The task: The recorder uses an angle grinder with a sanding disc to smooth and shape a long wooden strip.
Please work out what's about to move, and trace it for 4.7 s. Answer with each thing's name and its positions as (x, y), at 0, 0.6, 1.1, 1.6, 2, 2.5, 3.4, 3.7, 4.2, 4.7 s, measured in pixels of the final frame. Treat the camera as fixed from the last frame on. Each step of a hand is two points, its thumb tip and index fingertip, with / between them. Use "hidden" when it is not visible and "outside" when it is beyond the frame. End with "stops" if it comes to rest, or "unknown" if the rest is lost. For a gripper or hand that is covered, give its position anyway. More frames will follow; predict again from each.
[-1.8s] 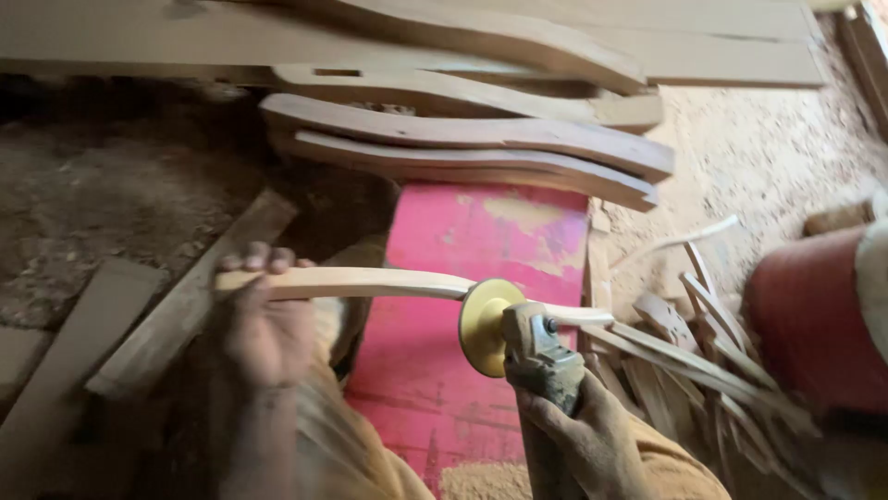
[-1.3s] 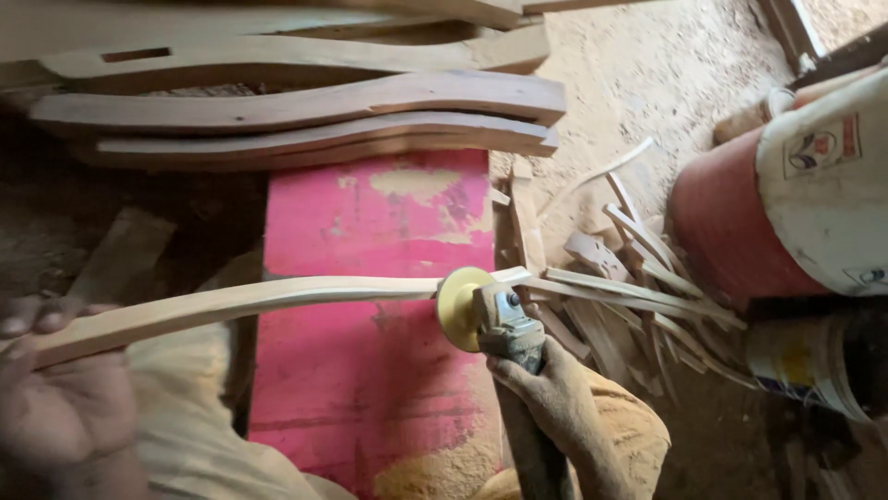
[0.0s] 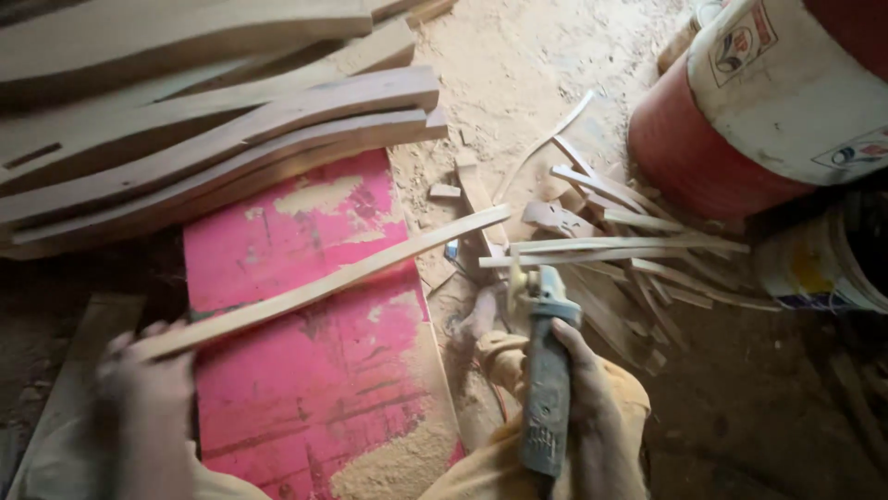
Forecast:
angle grinder with yellow sanding disc: (547, 354) (576, 306) (562, 305) (565, 370) (560, 423) (410, 393) (431, 358) (445, 343) (438, 364) (432, 362)
smooth pale curved wooden strip: (330, 285) (651, 155) stops
curved wooden strip with saw marks: (229, 167) (235, 143) (249, 217) (269, 361) (252, 362) (214, 414) (226, 425) stops
left hand: (121, 344)/(122, 339) (250, 178)/(218, 137) (252, 213)/(252, 206) (283, 368)/(295, 334) (263, 369)/(259, 346) (229, 432)/(226, 382) (216, 459)/(211, 410) stops
right hand: (560, 325)/(531, 349) (598, 310)/(559, 304) (580, 306)/(543, 312) (590, 361)/(538, 349) (577, 416)/(537, 407) (389, 425)/(427, 386) (411, 384)/(448, 349) (426, 367)/(463, 337) (419, 391)/(451, 350) (412, 388)/(448, 346)

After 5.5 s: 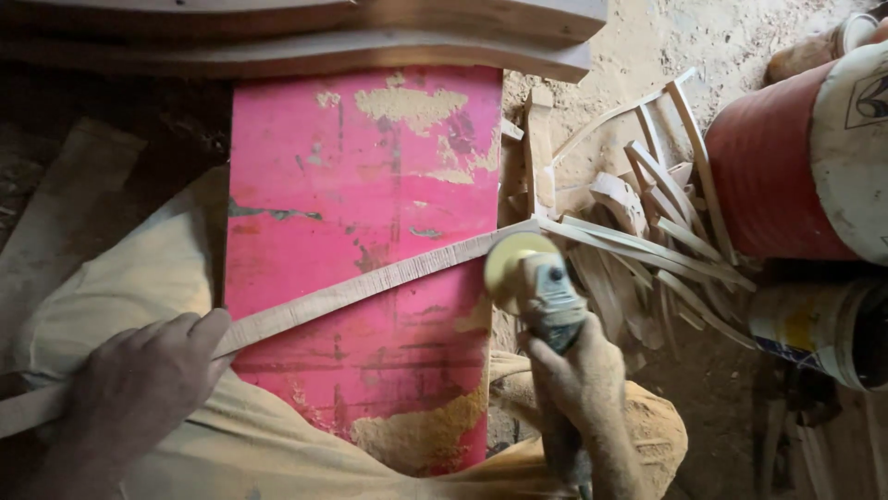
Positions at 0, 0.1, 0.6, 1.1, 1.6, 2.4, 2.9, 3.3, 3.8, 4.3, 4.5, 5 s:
angle grinder with yellow sanding disc: (558, 319) (530, 330) (493, 339) (547, 321) (575, 317) (589, 316) (433, 373) (508, 345) (425, 366) (526, 320) (565, 314) (552, 317)
left hand: (229, 365)/(214, 328) (228, 370)/(210, 338) (214, 373)/(199, 344) (210, 380)/(195, 350) (226, 372)/(208, 341) (223, 369)/(212, 325) (225, 370)/(205, 339) (227, 370)/(210, 338) (222, 366)/(204, 339) (227, 363)/(211, 333) stops
right hand: (530, 339)/(569, 329) (507, 351)/(543, 329) (467, 359)/(513, 328) (521, 339)/(560, 323) (543, 328)/(588, 314) (561, 326)/(597, 319) (411, 409)/(444, 359) (475, 369)/(523, 340) (399, 400)/(439, 357) (498, 337)/(549, 310) (534, 318)/(581, 309) (527, 335)/(571, 323)

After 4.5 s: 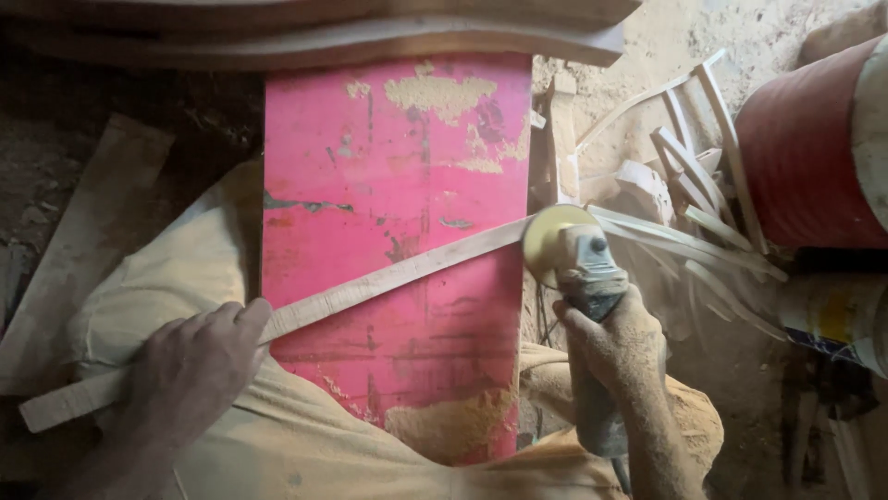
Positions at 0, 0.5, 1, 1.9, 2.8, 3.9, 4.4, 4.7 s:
angle grinder with yellow sanding disc: (594, 303) (579, 306) (572, 324) (521, 330) (554, 310) (555, 314) (587, 286) (596, 277)
curved wooden strip with saw marks: (308, 310) (312, 305) (324, 291) (335, 300) (350, 295) (346, 292) (331, 295) (330, 294)
left hand: (265, 352)/(250, 325) (264, 349)/(247, 323) (266, 348)/(241, 319) (240, 343)/(227, 340) (240, 337)/(234, 338) (249, 341)/(236, 333) (245, 342)/(234, 326) (250, 350)/(233, 323)
right hand: (562, 307)/(609, 298) (555, 325)/(599, 312) (545, 333)/(571, 310) (492, 349)/(533, 315) (523, 326)/(568, 302) (528, 331)/(572, 309) (561, 299)/(598, 283) (571, 284)/(601, 273)

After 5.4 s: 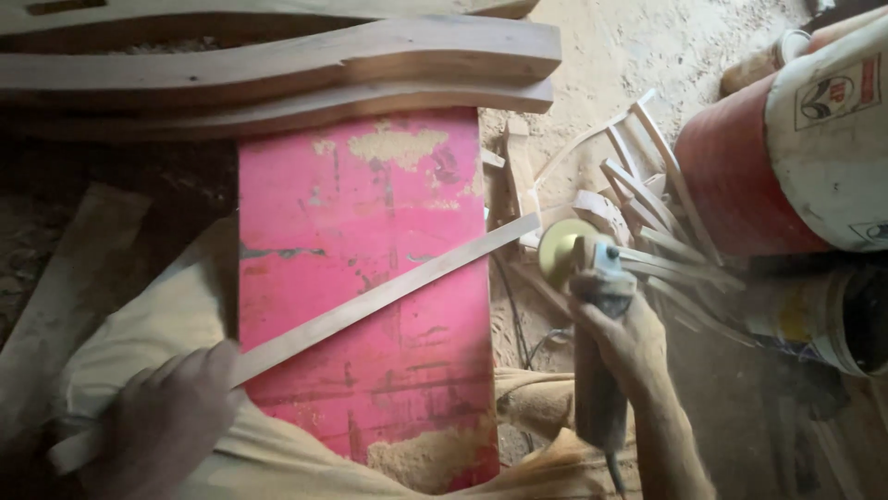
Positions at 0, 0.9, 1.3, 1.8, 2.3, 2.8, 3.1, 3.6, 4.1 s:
angle grinder with yellow sanding disc: (601, 312) (388, 409) (445, 377) (404, 387) (448, 364) (509, 333) (551, 309) (594, 319) (573, 368)
curved wooden strip with saw marks: (308, 333) (326, 327) (331, 326) (343, 313) (358, 309) (354, 311) (363, 303) (348, 308) (309, 291)
left hand: (242, 394)/(225, 361) (197, 386)/(191, 389) (204, 388)/(194, 391) (208, 385)/(199, 389) (215, 387)/(204, 383) (225, 396)/(199, 386) (214, 395)/(198, 379) (203, 409)/(184, 385) (182, 291)/(195, 281)
right hand: (581, 307)/(600, 299) (362, 451)/(374, 382) (425, 408)/(437, 362) (378, 428)/(392, 372) (423, 395)/(432, 359) (484, 353)/(523, 321) (524, 313)/(563, 297) (575, 318)/(580, 297) (555, 378)/(561, 361)

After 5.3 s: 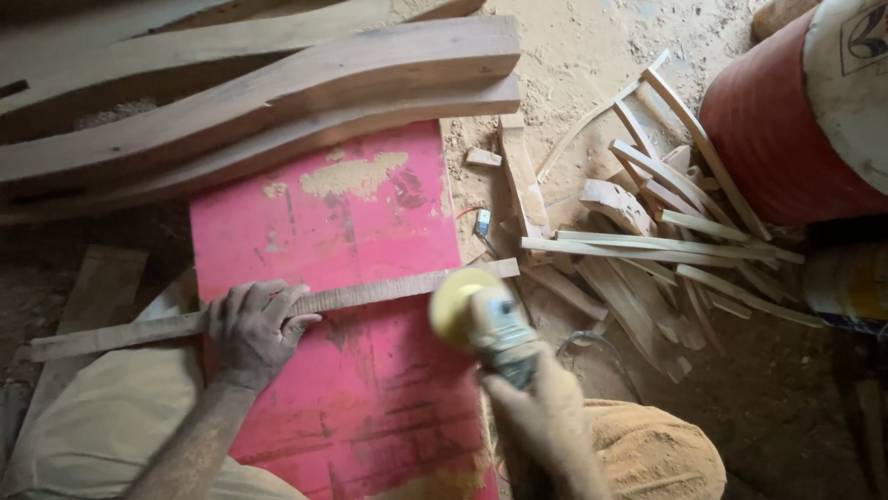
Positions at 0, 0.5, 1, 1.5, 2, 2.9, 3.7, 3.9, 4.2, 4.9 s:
angle grinder with yellow sanding disc: (511, 357) (548, 358) (550, 353) (536, 349) (514, 359) (581, 349) (509, 363) (545, 362) (469, 360) (490, 365)
curved wooden strip with saw marks: (277, 306) (266, 313) (259, 312) (257, 312) (251, 312) (253, 313) (246, 320) (259, 316) (249, 319) (252, 318)
right hand: (488, 377)/(522, 353) (528, 360)/(547, 345) (531, 356)/(544, 344) (514, 355)/(539, 339) (493, 373)/(522, 348) (563, 337)/(569, 335) (485, 372)/(510, 345) (522, 355)/(537, 340) (446, 381)/(479, 348) (471, 382)/(500, 345)

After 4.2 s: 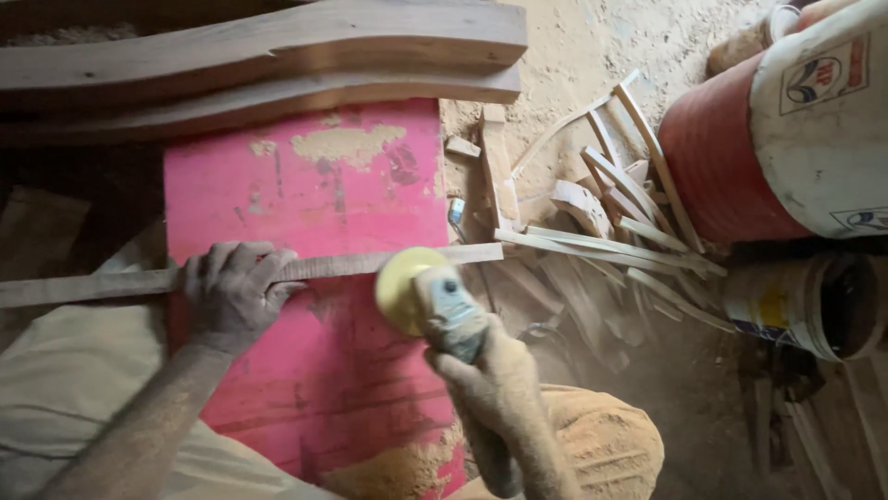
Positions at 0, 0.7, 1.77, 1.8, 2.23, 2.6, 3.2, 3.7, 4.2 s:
angle grinder with yellow sanding disc: (459, 337) (478, 344) (466, 337) (451, 342) (496, 338) (485, 327) (540, 325) (505, 337) (451, 338)
curved wooden strip with saw marks: (236, 275) (239, 274) (282, 269) (282, 268) (272, 270) (273, 269) (279, 272) (276, 268) (268, 270)
right hand: (437, 354)/(469, 327) (460, 359)/(488, 327) (441, 355)/(474, 333) (425, 362)/(461, 338) (470, 341)/(498, 321) (461, 338)/(484, 314) (520, 314)/(526, 306) (478, 349)/(510, 331) (435, 357)/(468, 323)

